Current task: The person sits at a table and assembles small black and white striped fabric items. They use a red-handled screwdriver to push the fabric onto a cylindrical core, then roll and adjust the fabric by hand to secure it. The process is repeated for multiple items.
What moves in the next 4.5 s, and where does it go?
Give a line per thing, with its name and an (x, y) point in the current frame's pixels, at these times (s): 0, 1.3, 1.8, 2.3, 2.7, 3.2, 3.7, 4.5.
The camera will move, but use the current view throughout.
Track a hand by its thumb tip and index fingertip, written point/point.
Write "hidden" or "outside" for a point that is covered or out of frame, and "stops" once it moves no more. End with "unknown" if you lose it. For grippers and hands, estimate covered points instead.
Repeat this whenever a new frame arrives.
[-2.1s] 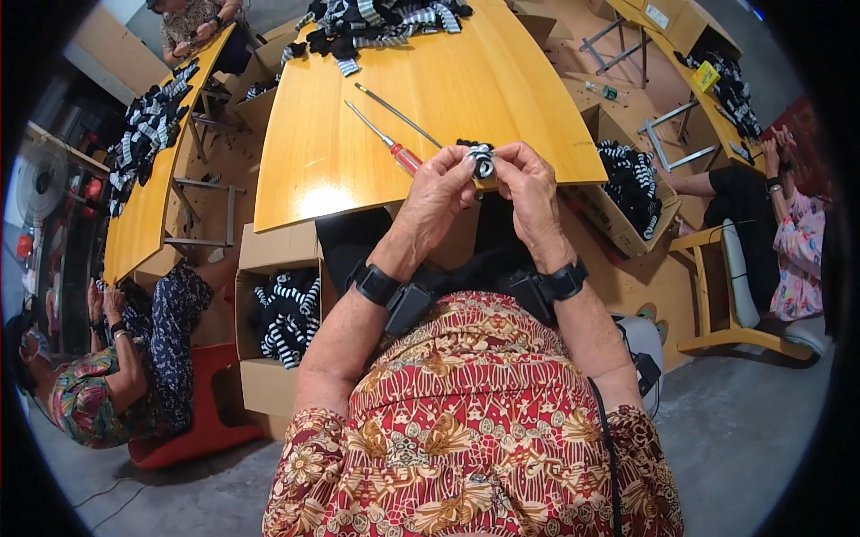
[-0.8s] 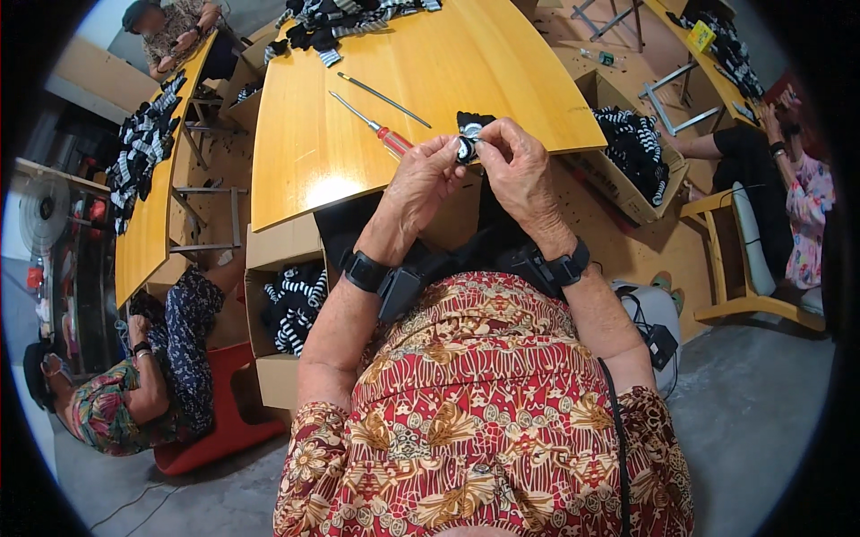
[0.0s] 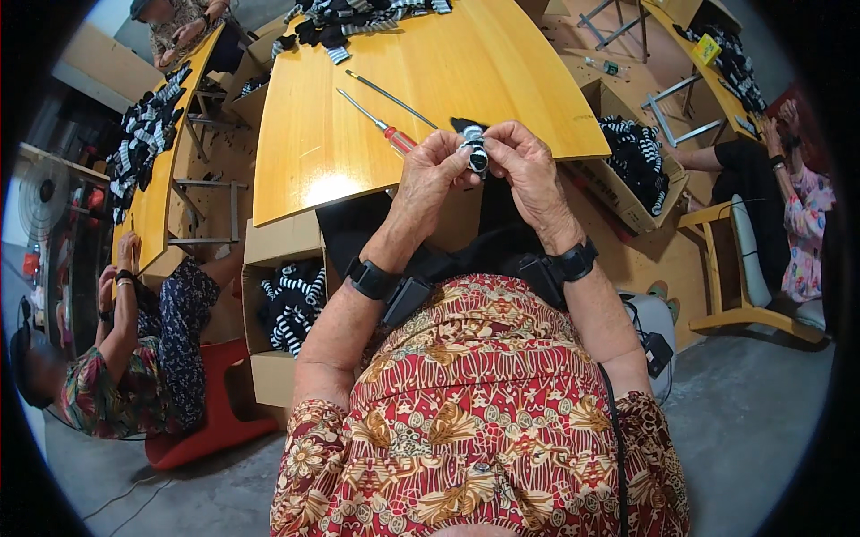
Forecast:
black and white striped fabric piece: (474, 146) (475, 148) (471, 141) (481, 142) (480, 143) (491, 138) (481, 129) (474, 134)
left hand: (469, 149)/(467, 149) (473, 146)/(474, 146) (469, 141)/(472, 139) (476, 151)/(475, 149) (468, 142)/(467, 142) (472, 137)/(475, 140) (466, 136)/(463, 138) (456, 136)/(452, 136)
right hand: (486, 143)/(483, 142) (489, 140)/(492, 140) (487, 140)/(487, 136) (502, 133)/(500, 135) (498, 134)/(496, 135) (494, 127)/(492, 125) (502, 131)/(505, 130) (490, 135)/(492, 135)

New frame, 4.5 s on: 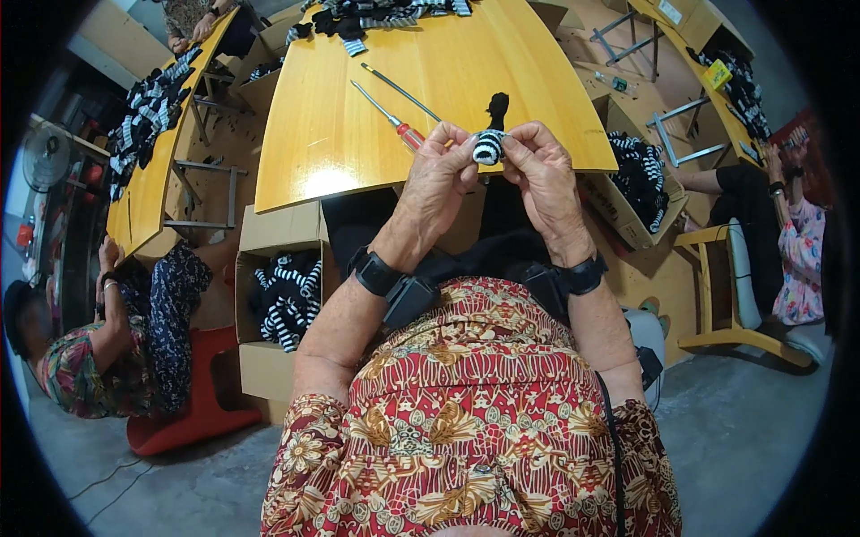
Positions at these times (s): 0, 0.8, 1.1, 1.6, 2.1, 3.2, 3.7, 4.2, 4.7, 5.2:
black and white striped fabric piece: (490, 138) (477, 150) (479, 148) (507, 161) (486, 146) (508, 163) (470, 162) (361, 146) (348, 141) (353, 129)
red-handled screwdriver: (391, 117) (391, 117) (391, 117) (391, 117) (391, 117) (391, 117) (391, 117) (391, 117) (402, 128) (420, 187)
left hand: (473, 138)/(468, 138) (469, 139)/(460, 139) (471, 145)/(465, 139) (488, 152)/(492, 149) (464, 146)/(469, 132) (480, 180)/(486, 160) (458, 157)/(454, 153) (348, 136)/(347, 133) (334, 140)/(331, 140) (335, 125)/(335, 127)
right hand: (506, 140)/(508, 141) (495, 156)/(492, 156) (497, 144)/(497, 156) (509, 136)/(508, 150) (502, 152)/(501, 137) (521, 133)/(520, 143) (487, 164)/(491, 143) (447, 122)/(456, 115) (447, 155)/(438, 138) (504, 231)/(491, 192)

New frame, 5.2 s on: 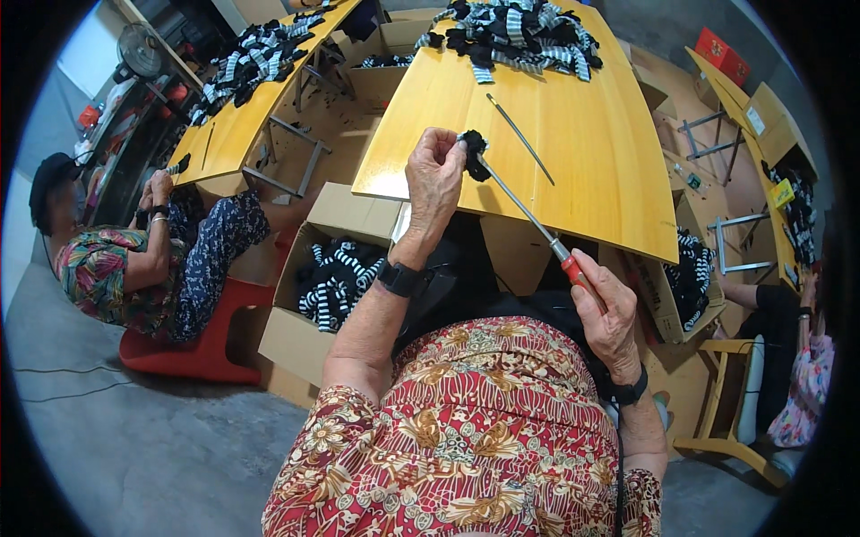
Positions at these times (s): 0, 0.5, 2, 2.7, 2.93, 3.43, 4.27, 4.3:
black and white striped fabric piece: (474, 153) (485, 154) (515, 150) (490, 93) (476, 93) (459, 110) (459, 105) (464, 104)
red-handled screwdriver: (542, 230) (557, 233) (559, 215) (551, 188) (548, 182) (535, 193) stops
left hand: (460, 143)/(459, 145) (470, 148)/(472, 144) (470, 59)/(501, 65) (502, 67)/(535, 69) (489, 66)/(521, 66) (409, 64)/(443, 56) (427, 54)/(454, 49) (430, 53)/(458, 49)
right hand: (581, 288)/(582, 252) (589, 287)/(589, 253) (579, 271)/(574, 234) (573, 243)/(561, 217) (569, 228)/(552, 210) (560, 254)/(557, 215) (572, 258)/(567, 222) (572, 257)/(567, 222)

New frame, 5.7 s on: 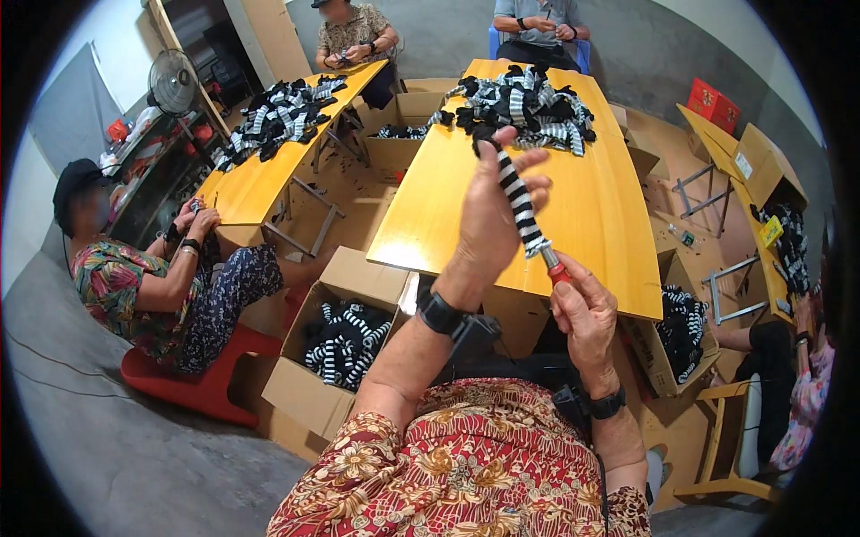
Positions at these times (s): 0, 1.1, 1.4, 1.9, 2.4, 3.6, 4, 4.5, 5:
black and white striped fabric piece: (513, 191) (510, 197) (470, 182) (509, 199) (512, 205) (562, 248) (573, 254) (557, 238) (548, 231)
red-handled screwdriver: (540, 244) (536, 249) (519, 253) (535, 266) (546, 272) (588, 296) (598, 301) (581, 285) (581, 287)
left hand: (479, 143)/(514, 134) (489, 166)/(515, 167) (443, 150)/(466, 147) (492, 167)/(506, 160) (485, 160)/(505, 153) (542, 188)/(557, 194) (562, 199)/(573, 205) (547, 188)/(560, 194) (522, 190)/(521, 188)
right hand: (562, 285)/(556, 258) (547, 276)/(550, 250) (544, 306)/(545, 273) (540, 282)/(541, 250) (550, 291)/(552, 263) (591, 321)/(599, 297) (604, 329)/(611, 306) (584, 308)/(591, 286) (593, 326)/(599, 300)

